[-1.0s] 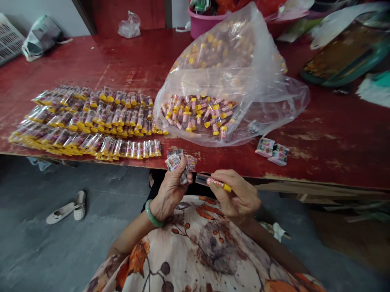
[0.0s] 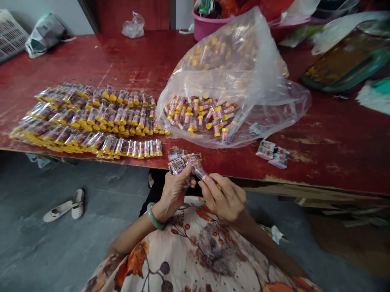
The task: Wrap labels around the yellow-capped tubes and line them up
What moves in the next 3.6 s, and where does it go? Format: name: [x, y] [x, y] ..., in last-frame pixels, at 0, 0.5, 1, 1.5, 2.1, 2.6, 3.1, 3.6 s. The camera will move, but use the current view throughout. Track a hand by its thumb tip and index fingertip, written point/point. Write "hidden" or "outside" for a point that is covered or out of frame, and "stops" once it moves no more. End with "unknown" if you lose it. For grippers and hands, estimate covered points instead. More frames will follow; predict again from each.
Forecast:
stack of printed label sleeves: [177, 165] [177, 164] [178, 164] [183, 170] [185, 171] [185, 172] [185, 172] [180, 170]
yellow-capped pink tube: [205, 177] [202, 174] [205, 172] [198, 164] [202, 172] [202, 176] [201, 177] [196, 172]
left hand: [193, 164]/[192, 172] [193, 164]/[191, 173] [195, 167]/[191, 174] [203, 175]/[198, 180] [203, 179]/[199, 181] [203, 181]/[198, 183] [202, 179]/[200, 183] [198, 174]/[194, 179]
right hand: [201, 184]/[202, 181] [204, 187]/[202, 175] [205, 182]/[212, 171] [207, 177]/[208, 170] [202, 188]/[204, 155] [205, 191]/[204, 162] [204, 194]/[207, 163] [203, 188]/[210, 165]

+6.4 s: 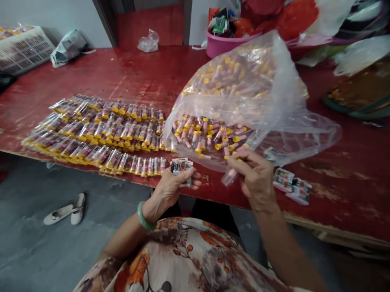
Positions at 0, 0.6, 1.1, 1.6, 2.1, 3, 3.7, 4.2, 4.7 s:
stack of printed label sleeves: [180, 167] [191, 177] [191, 179] [189, 180] [185, 178] [182, 181] [182, 181] [179, 190] [171, 189]
yellow-capped pink tube: [232, 174] [226, 192] [221, 191] [222, 205] [224, 200] [210, 195] [214, 196] [207, 200] [199, 203]
left hand: [196, 169]/[194, 172] [200, 178]/[200, 179] [208, 186]/[203, 182] [205, 184]/[201, 183] [199, 178]/[195, 180] [198, 181]/[194, 187] [198, 182]/[197, 188] [192, 189]/[197, 192] [189, 192]/[186, 193]
right hand: [225, 163]/[225, 166] [208, 176]/[209, 180] [207, 179]/[206, 181] [207, 189]/[211, 194] [222, 200]/[223, 195] [211, 200]/[212, 195] [214, 199]/[216, 194] unknown

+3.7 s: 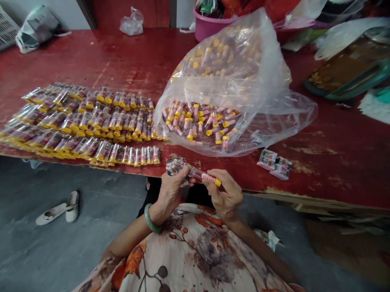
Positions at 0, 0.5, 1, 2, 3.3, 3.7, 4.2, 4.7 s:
stack of printed label sleeves: [174, 166] [172, 174] [164, 174] [180, 175] [176, 175] [182, 180] [187, 182] [185, 183]
yellow-capped pink tube: [205, 177] [198, 181] [192, 184] [207, 187] [197, 183] stops
left hand: [190, 165]/[189, 172] [184, 171]/[189, 175] [181, 174]/[178, 176] [196, 177]/[190, 186] [191, 176]/[188, 184] [199, 185]/[198, 187] [203, 188]/[204, 187] [199, 190]/[200, 191]

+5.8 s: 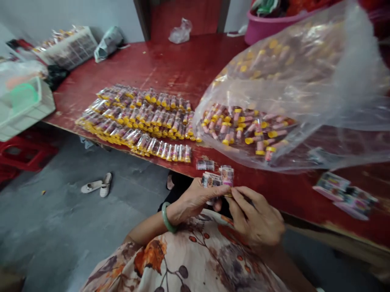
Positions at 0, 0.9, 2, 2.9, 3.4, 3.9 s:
stack of printed label sleeves: [211, 180] hidden [214, 162] [208, 164] stops
right hand: [231, 199]/[227, 194] [253, 174]/[250, 173] [230, 170]/[232, 176] [249, 191]/[257, 183] [245, 192]/[256, 188] [237, 196]/[245, 192]

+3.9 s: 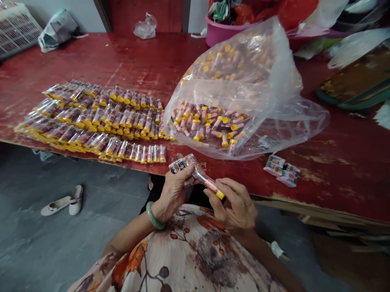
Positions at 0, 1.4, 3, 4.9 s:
stack of printed label sleeves: [180, 165] [188, 176] [117, 152] [195, 162]
yellow-capped pink tube: [209, 183] [204, 176] hidden hidden
left hand: [195, 163]/[192, 165] [209, 186]/[202, 176] [129, 152]/[121, 159] [215, 174]/[204, 164]
right hand: [208, 190]/[213, 186] [215, 188]/[211, 188] [200, 188]/[199, 191] [214, 176]/[217, 174]

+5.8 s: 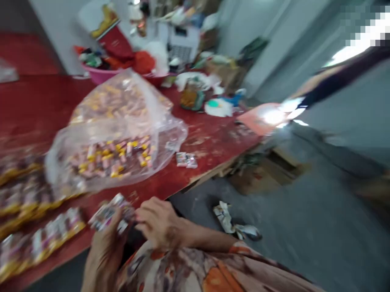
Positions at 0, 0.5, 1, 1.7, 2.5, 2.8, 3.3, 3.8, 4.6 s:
stack of printed label sleeves: hidden hidden [114, 219] [116, 234] [115, 236] [116, 238] outside outside [100, 225]
yellow-capped pink tube: hidden hidden [148, 226] [134, 225] [133, 225] [132, 226] hidden hidden hidden
right hand: [141, 225]/[140, 219] [140, 227]/[144, 223] [143, 246]/[141, 231] [146, 235]/[141, 230] [147, 232]/[139, 231] [145, 231]/[136, 233] [136, 236]/[133, 237] [129, 175]/[123, 178] [120, 227]/[124, 224]

